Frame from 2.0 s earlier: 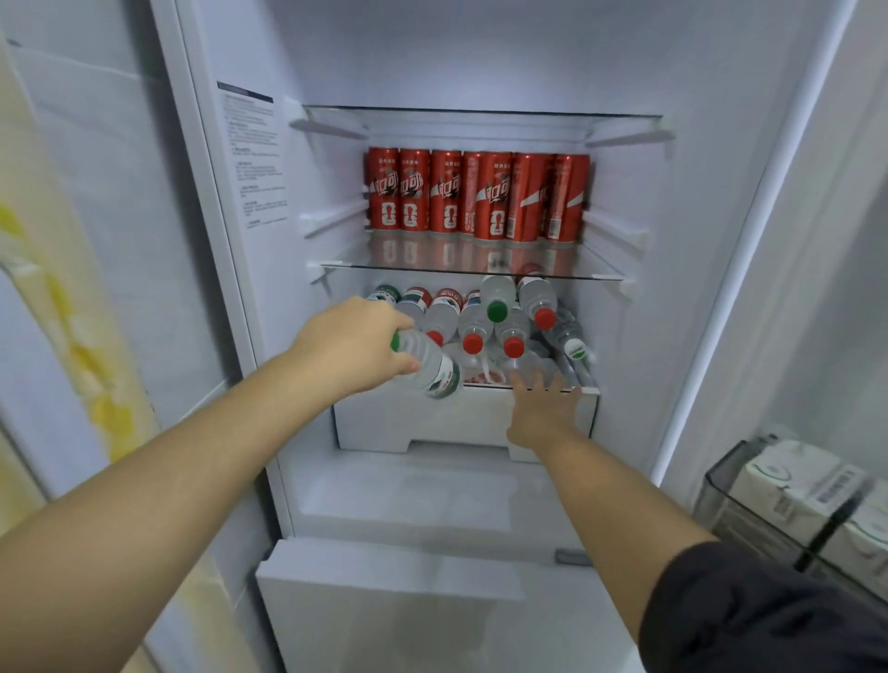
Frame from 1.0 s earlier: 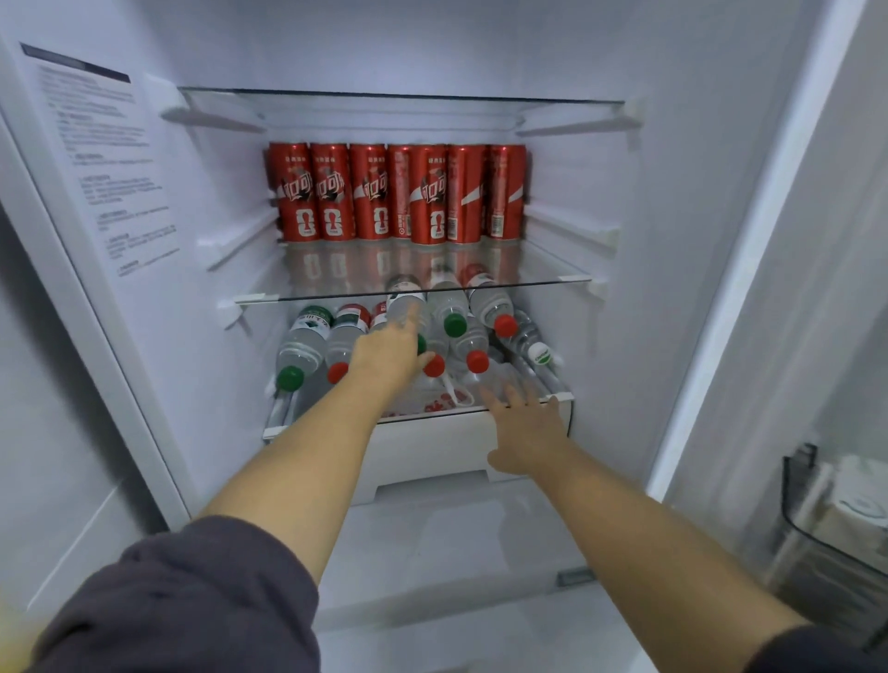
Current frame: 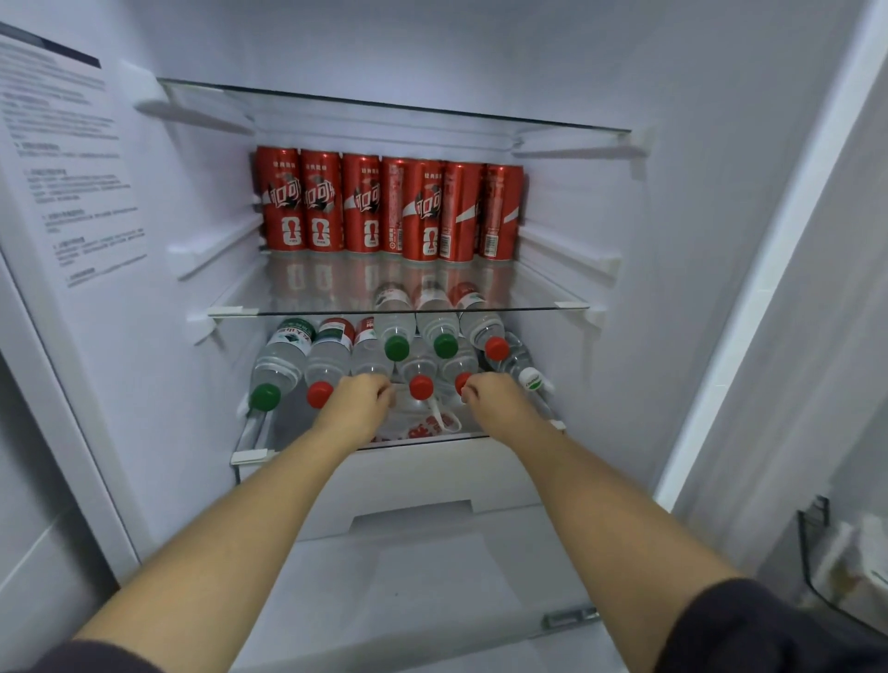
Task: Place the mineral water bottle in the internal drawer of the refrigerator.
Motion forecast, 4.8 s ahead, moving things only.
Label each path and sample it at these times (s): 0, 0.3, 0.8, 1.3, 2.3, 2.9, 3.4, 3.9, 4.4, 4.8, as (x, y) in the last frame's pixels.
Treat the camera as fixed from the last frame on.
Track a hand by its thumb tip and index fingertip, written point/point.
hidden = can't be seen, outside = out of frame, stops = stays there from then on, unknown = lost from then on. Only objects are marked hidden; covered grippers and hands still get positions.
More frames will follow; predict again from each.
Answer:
left hand: (385, 387)/(388, 405) (391, 393)/(388, 409) (383, 400)/(381, 405) (383, 398)/(382, 401) (276, 400)/(274, 392) (391, 367)/(385, 373) (435, 365)/(438, 355) (428, 377)/(436, 354) (454, 442)/(436, 390) (487, 632)/(449, 535)
right hand: (469, 387)/(472, 401) (486, 372)/(488, 379) (508, 384)/(521, 375) (497, 383)/(516, 369) (373, 406)/(376, 398) (454, 356)/(460, 364) (459, 369)/(460, 350) (464, 380)/(459, 357) (483, 454)/(485, 395) outside/(550, 580)

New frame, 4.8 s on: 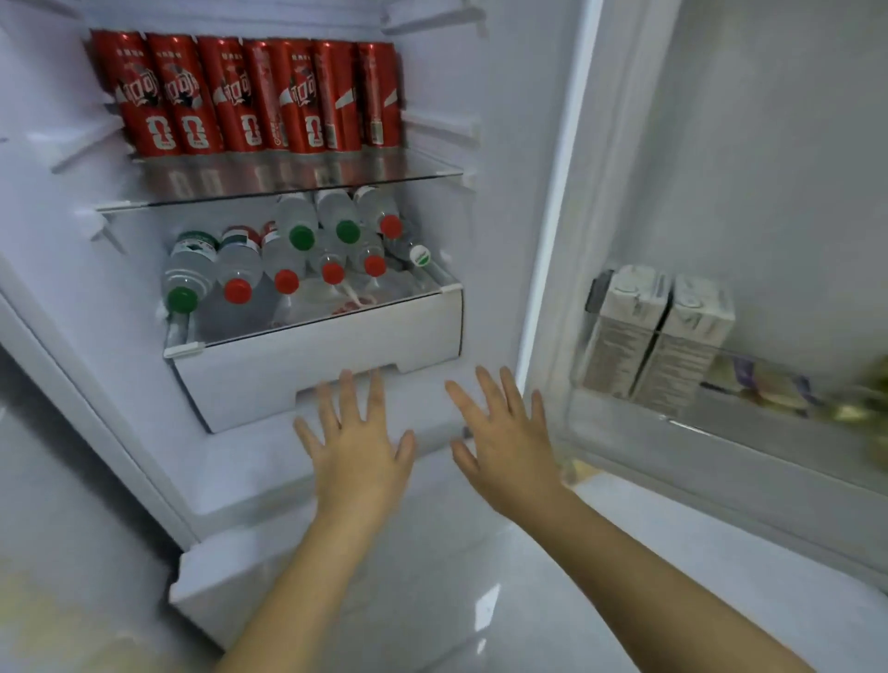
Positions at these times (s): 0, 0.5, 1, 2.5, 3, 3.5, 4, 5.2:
left hand: (408, 421)/(369, 365) outside/(640, 612) outside unknown
right hand: (452, 440)/(451, 381) outside outside unknown

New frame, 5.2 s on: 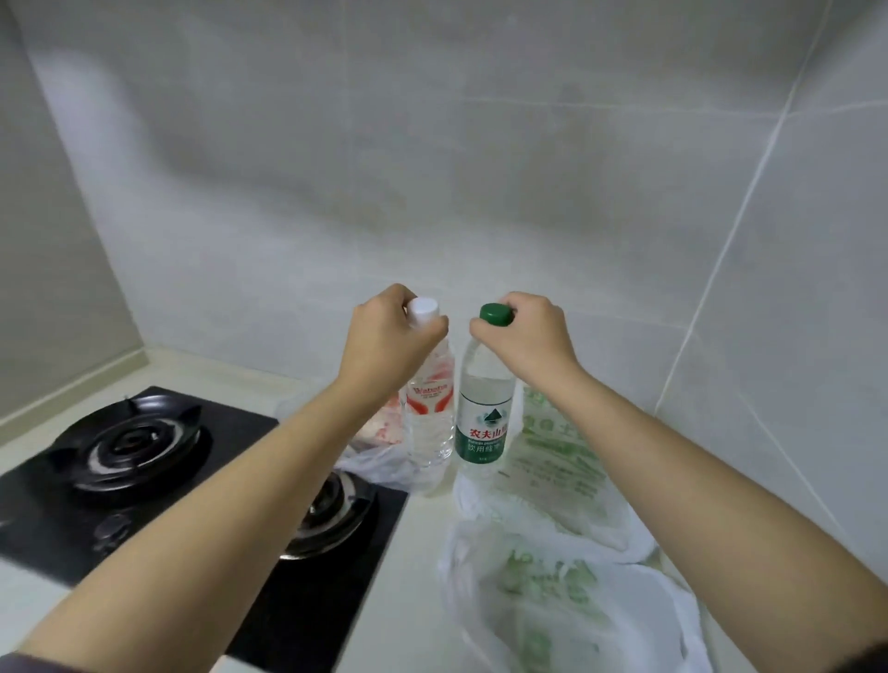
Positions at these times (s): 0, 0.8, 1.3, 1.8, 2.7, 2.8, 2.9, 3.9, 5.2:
white-capped red-label water bottle: (429, 391) outside outside outside outside outside outside (89, 568) hidden
green-capped water bottle: (486, 400) (341, 646) (348, 649) (368, 633) (386, 629) (387, 628) (387, 628) (290, 517) hidden
left hand: (441, 313)/(424, 312) (230, 617)/(206, 619) (232, 625)/(208, 621) outside/(171, 660) outside outside outside (151, 627)/(94, 577) unknown
right hand: (474, 324)/(487, 332) (324, 577)/(340, 574) (342, 588)/(358, 587) outside/(401, 613) outside/(374, 642) outside/(375, 645) outside/(374, 648) (227, 610)/(269, 537) unknown

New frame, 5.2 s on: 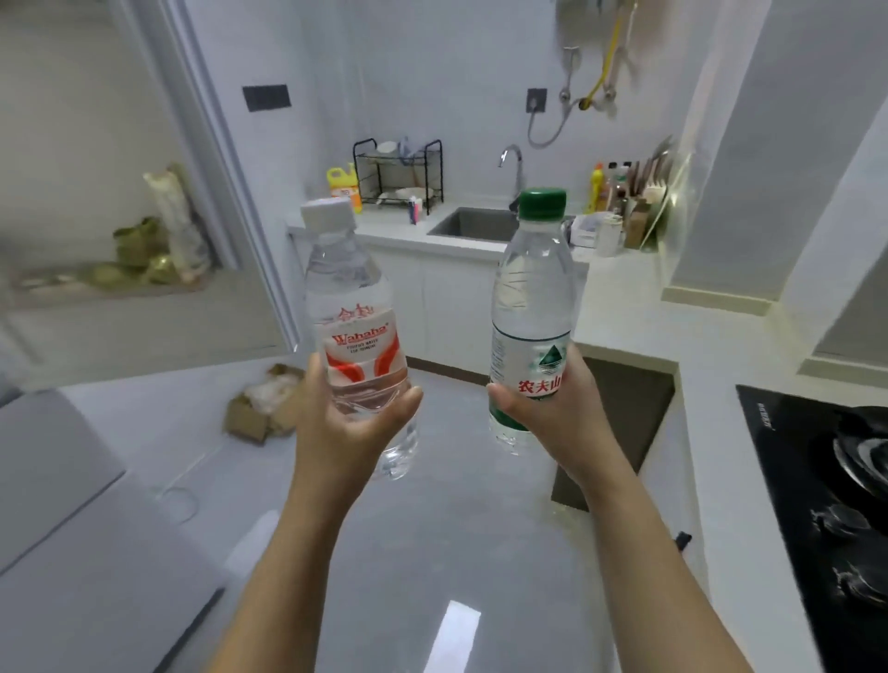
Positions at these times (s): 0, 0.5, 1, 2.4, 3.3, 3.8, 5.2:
white-capped red-label water bottle: (359, 341) outside outside outside outside outside outside
green-capped water bottle: (531, 322) (187, 348) outside outside outside outside outside
left hand: (425, 395)/(375, 353) (88, 468)/outside outside outside outside outside outside
right hand: (486, 391)/(513, 347) (156, 437)/(188, 385) (11, 502)/(12, 440) outside outside outside outside

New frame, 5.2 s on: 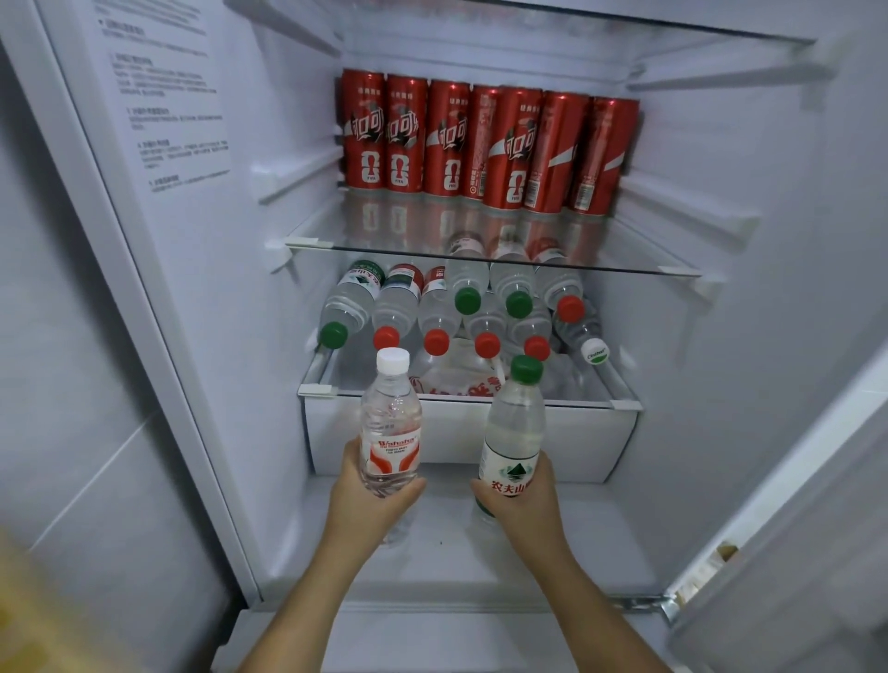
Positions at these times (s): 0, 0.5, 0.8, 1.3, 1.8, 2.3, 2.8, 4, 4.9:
white-capped red-label water bottle: (391, 440) (399, 435) (409, 409) (445, 337) (431, 311) (421, 287) (422, 278) (424, 270) (424, 270)
green-capped water bottle: (512, 441) (508, 458) (508, 458) (508, 458) (508, 458) (508, 458) (508, 458) (496, 399) (400, 334)
left hand: (420, 485)/(387, 446) (419, 506)/(392, 463) (416, 478)/(389, 419) (412, 341)/(425, 288) (408, 299)/(425, 260) (417, 304)/(410, 265) (424, 302)/(406, 256) (415, 368)/(407, 338) (405, 299)/(359, 307)
right hand: (471, 485)/(507, 447) (434, 380)/(441, 348) (423, 350)/(450, 367) (484, 356)/(487, 298) (411, 364)/(458, 298) (429, 321)/(428, 299) (491, 341)/(495, 374) (543, 312)/(556, 330) (447, 360)/(429, 350)

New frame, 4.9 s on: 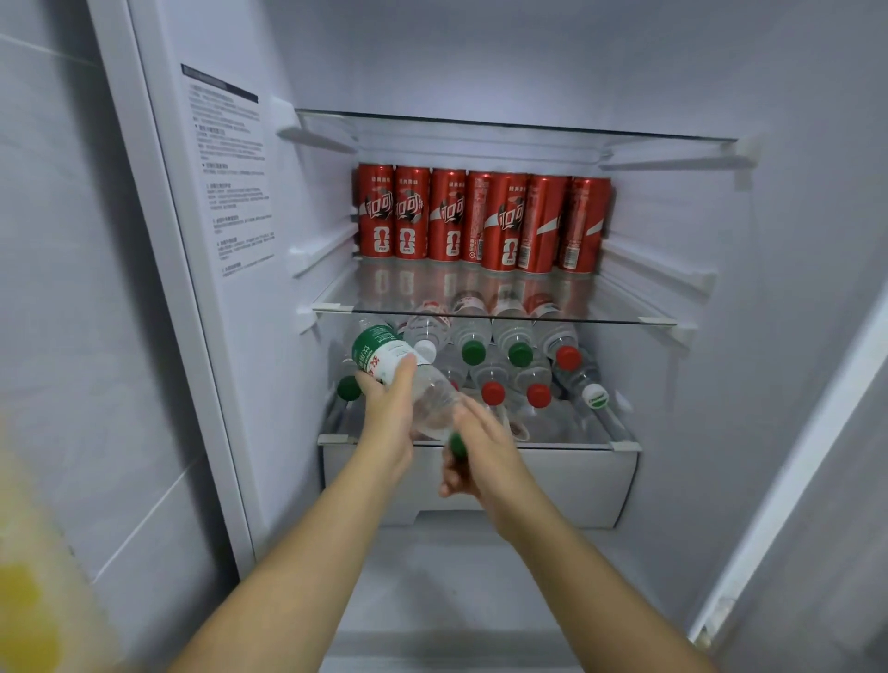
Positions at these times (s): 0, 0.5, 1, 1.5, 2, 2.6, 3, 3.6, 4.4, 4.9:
green-capped water bottle: (411, 384) (381, 357) (384, 324) stops
left hand: (415, 353)/(373, 361) (406, 370)/(374, 322) (399, 353)/(392, 315) (403, 310)/(405, 303) (408, 316)/(401, 332) (457, 337)/(451, 330) (448, 349)/(445, 335) (463, 346)/(467, 350) (421, 264)/(417, 218) (424, 259)/(430, 217)
right hand: (454, 406)/(438, 397) (459, 364)/(460, 330) (459, 350)/(452, 319) (455, 351)/(449, 320) (458, 349)/(456, 326) (535, 332)/(536, 326) (519, 343)/(525, 334) (531, 349)/(514, 352) (510, 258)/(507, 180) (504, 262)/(507, 184)

